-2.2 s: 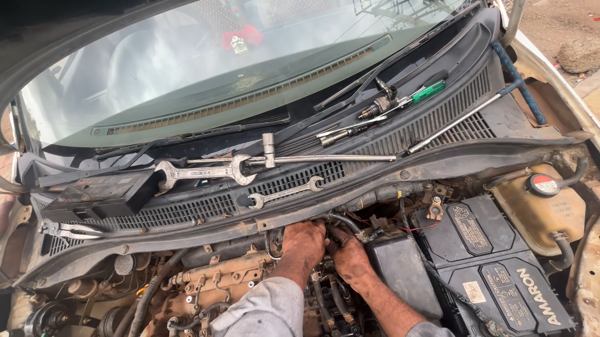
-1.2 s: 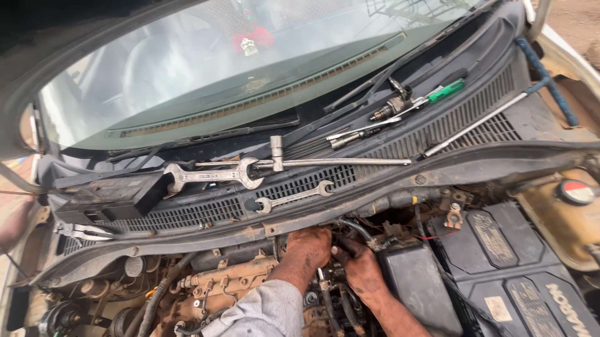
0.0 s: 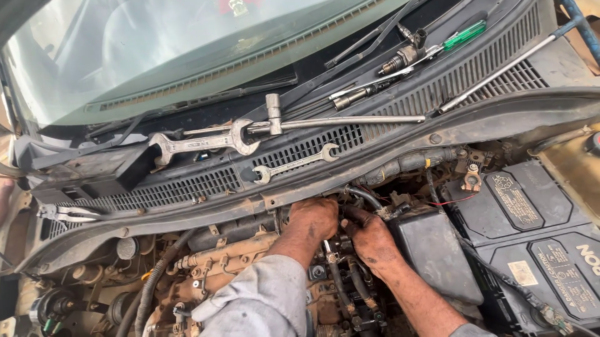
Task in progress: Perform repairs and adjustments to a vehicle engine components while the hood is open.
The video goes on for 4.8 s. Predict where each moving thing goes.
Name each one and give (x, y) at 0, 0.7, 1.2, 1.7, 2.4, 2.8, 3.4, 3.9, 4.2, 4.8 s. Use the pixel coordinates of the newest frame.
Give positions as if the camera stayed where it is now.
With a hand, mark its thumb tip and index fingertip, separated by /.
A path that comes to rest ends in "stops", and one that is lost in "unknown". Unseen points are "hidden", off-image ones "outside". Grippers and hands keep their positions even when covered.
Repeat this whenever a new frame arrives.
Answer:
left hand: (325, 222)/(329, 212) (331, 214)/(331, 211) (327, 226)/(325, 214) (327, 227)/(328, 213) (339, 225)/(329, 210) (329, 226)/(329, 213) (338, 227)/(333, 214) (343, 225)/(333, 211) (347, 225)/(332, 212) (339, 226)/(332, 213)

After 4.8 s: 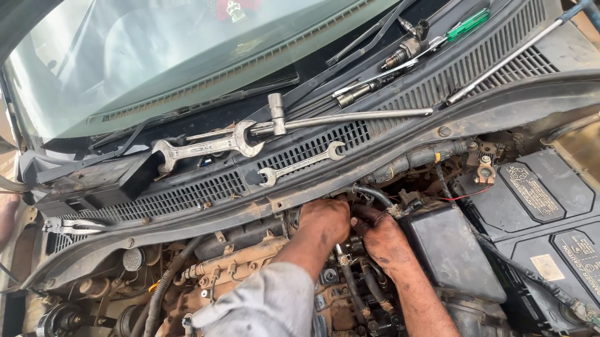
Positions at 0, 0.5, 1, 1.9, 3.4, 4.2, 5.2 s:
left hand: (346, 225)/(338, 212) (354, 221)/(340, 212) (351, 223)/(338, 214) (333, 229)/(334, 216) (346, 226)/(337, 215) (65, 208)/(79, 210) outside/(251, 333)

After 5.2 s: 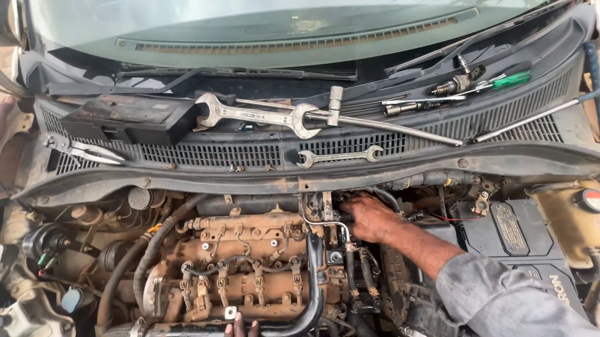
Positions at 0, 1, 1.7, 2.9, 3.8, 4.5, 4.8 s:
left hand: (221, 313)/(218, 306) (264, 332)/(257, 316) (267, 331)/(259, 315) (272, 331)/(263, 312) stops
right hand: (363, 228)/(344, 206) (368, 222)/(347, 205) (356, 217)/(345, 204) (361, 221)/(343, 200) stops

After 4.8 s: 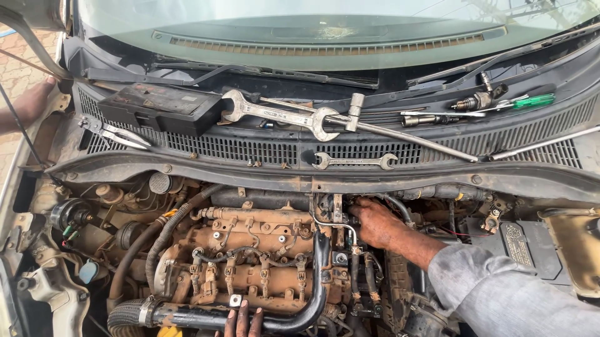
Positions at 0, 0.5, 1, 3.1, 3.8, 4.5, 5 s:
left hand: (266, 330)/(259, 308) (266, 331)/(259, 309) (268, 330)/(260, 308) (271, 333)/(265, 312) (271, 329)/(264, 312) (260, 336)/(236, 328) outside/(219, 330)
right hand: (373, 232)/(353, 210) (368, 230)/(352, 206) (366, 229)/(353, 206) (364, 234)/(355, 209) (366, 237)/(356, 208) (367, 233)/(350, 206) (356, 230)/(345, 197)

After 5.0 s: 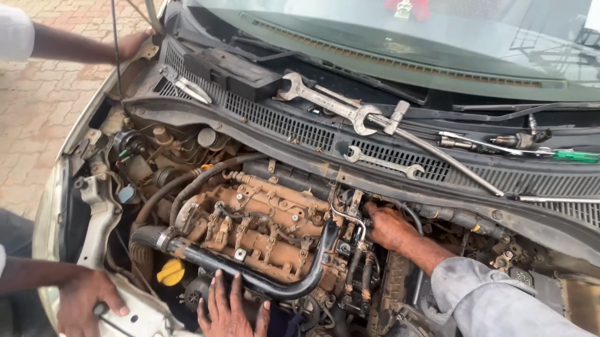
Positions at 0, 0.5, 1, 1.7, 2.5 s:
left hand: (266, 303)/(232, 274) (264, 299)/(232, 270) (261, 295)/(231, 266) (376, 216)/(353, 193) (367, 221)/(348, 198)

